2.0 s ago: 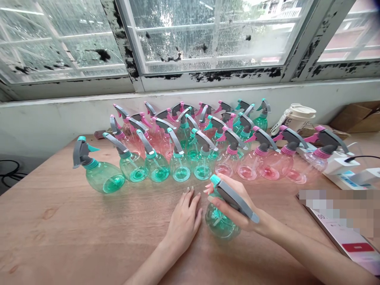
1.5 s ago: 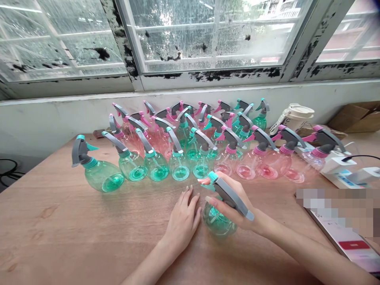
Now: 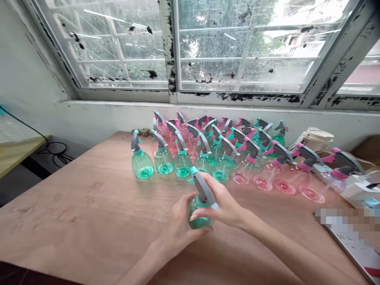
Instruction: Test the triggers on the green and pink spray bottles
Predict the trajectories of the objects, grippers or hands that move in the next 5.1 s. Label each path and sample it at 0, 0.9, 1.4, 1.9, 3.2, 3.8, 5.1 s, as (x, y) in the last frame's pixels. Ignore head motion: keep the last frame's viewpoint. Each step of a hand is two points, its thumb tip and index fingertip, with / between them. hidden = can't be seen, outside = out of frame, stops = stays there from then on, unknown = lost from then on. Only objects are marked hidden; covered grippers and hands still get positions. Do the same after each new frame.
green spray bottle: (201, 207) (110, 170) (118, 165) (125, 160) stops
green spray bottle: (141, 162) (141, 166) (151, 190) (227, 209) (246, 200) stops
left hand: (209, 227)/(200, 196) (121, 175)/(108, 169) unknown
right hand: (192, 216)/(193, 175) (128, 160)/(137, 157) (142, 187)/(147, 185) (225, 210)/(221, 198) (238, 181)/(239, 184) (237, 183)/(231, 175) (236, 183)/(235, 182)

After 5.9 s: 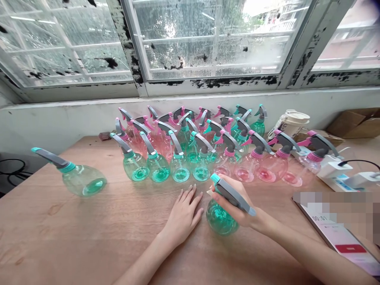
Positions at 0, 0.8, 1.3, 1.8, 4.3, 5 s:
green spray bottle: (223, 211) (222, 210) (223, 210) (144, 240) (105, 174) (105, 174)
green spray bottle: (135, 164) (135, 164) (135, 164) (135, 164) (129, 177) (135, 173)
left hand: (202, 209)/(204, 195) (201, 210)/(204, 196) (207, 215)/(207, 200) (155, 247)/(147, 218) (134, 179)/(122, 173) (140, 175)/(124, 169)
right hand: (213, 192)/(216, 196) (214, 193)/(214, 196) (211, 197)/(207, 187) (95, 257)/(119, 213) (224, 268)/(218, 255) (162, 195)/(160, 185)

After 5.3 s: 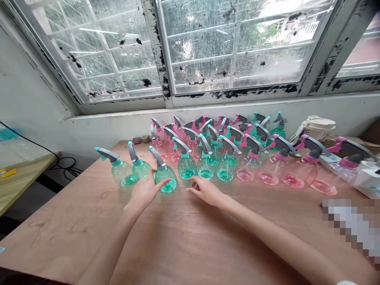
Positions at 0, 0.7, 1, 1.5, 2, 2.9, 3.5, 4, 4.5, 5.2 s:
green spray bottle: (164, 175) (229, 202) (257, 204) (266, 198) (253, 188) (247, 204) (250, 201) (251, 200) (250, 199) (250, 197)
left hand: (168, 177)/(155, 173) (236, 209)/(218, 192) (265, 218)/(242, 195) (251, 221)/(241, 200) (221, 189)/(221, 195) (253, 229)/(238, 194) (241, 218)/(234, 193) (219, 211)/(216, 192) (218, 203)/(217, 192) (218, 202)/(217, 191)
right hand: (188, 190)/(187, 182) (246, 209)/(246, 178) (267, 213)/(269, 174) (255, 181)/(250, 170) (241, 172)/(237, 167) (238, 187)/(234, 183) (239, 189)/(235, 181) (244, 185)/(243, 187) (241, 188)/(236, 177) (241, 183)/(236, 181)

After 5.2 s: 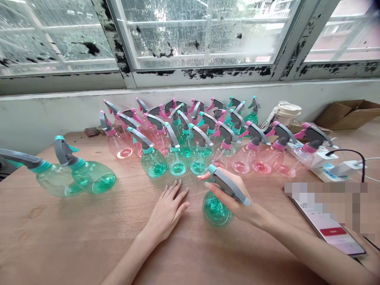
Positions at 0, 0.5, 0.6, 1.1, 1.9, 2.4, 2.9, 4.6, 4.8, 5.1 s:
green spray bottle: (218, 203) (218, 204) (218, 203) (220, 205) (147, 214) (123, 174) (124, 166) stops
left hand: (188, 204)/(189, 190) (188, 204)/(189, 190) (188, 204)/(189, 191) (196, 212)/(195, 195) (151, 221)/(140, 201) (126, 177)/(110, 170) (129, 181)/(111, 169) (192, 210)/(188, 197) (211, 225)/(211, 212) (220, 227)/(221, 216)
right hand: (209, 186)/(204, 184) (209, 189)/(203, 182) (210, 189)/(204, 182) (210, 185)/(214, 192) (129, 243)/(140, 185) (215, 220)/(214, 208) unknown

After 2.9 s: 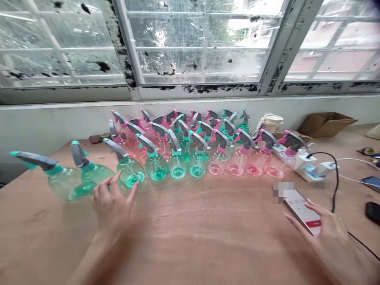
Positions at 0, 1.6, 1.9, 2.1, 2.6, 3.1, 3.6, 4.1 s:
black charging cable: (363, 245) hidden hidden outside (295, 216) (265, 198) stops
left hand: (137, 181)/(121, 171) (194, 208)/(190, 196) (211, 221)/(211, 209) (219, 221)/(219, 213) (216, 216)/(217, 214) (215, 216)/(216, 216) (180, 193)/(179, 194) (176, 197)/(175, 199)

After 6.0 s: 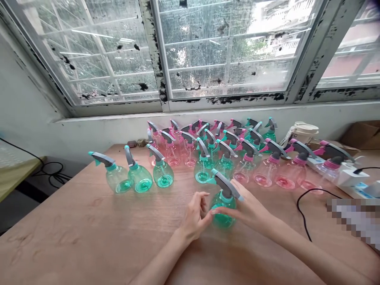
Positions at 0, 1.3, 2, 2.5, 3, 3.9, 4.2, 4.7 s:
green spray bottle: (224, 205) (243, 197) (243, 198) (244, 198) (244, 199) (245, 197) stops
left hand: (215, 211)/(211, 198) (196, 186)/(199, 190) (200, 196)/(199, 188) (201, 196)/(200, 188) (202, 197)/(201, 189) (203, 198)/(202, 190) (203, 198)/(201, 190) (207, 202)/(205, 192)
right hand: (216, 206)/(223, 199) (232, 184)/(234, 186) (235, 185)/(231, 184) (234, 184)/(227, 178) (234, 184)/(233, 186) (235, 186)/(232, 187) (237, 186)/(225, 180) (235, 186)/(230, 187)

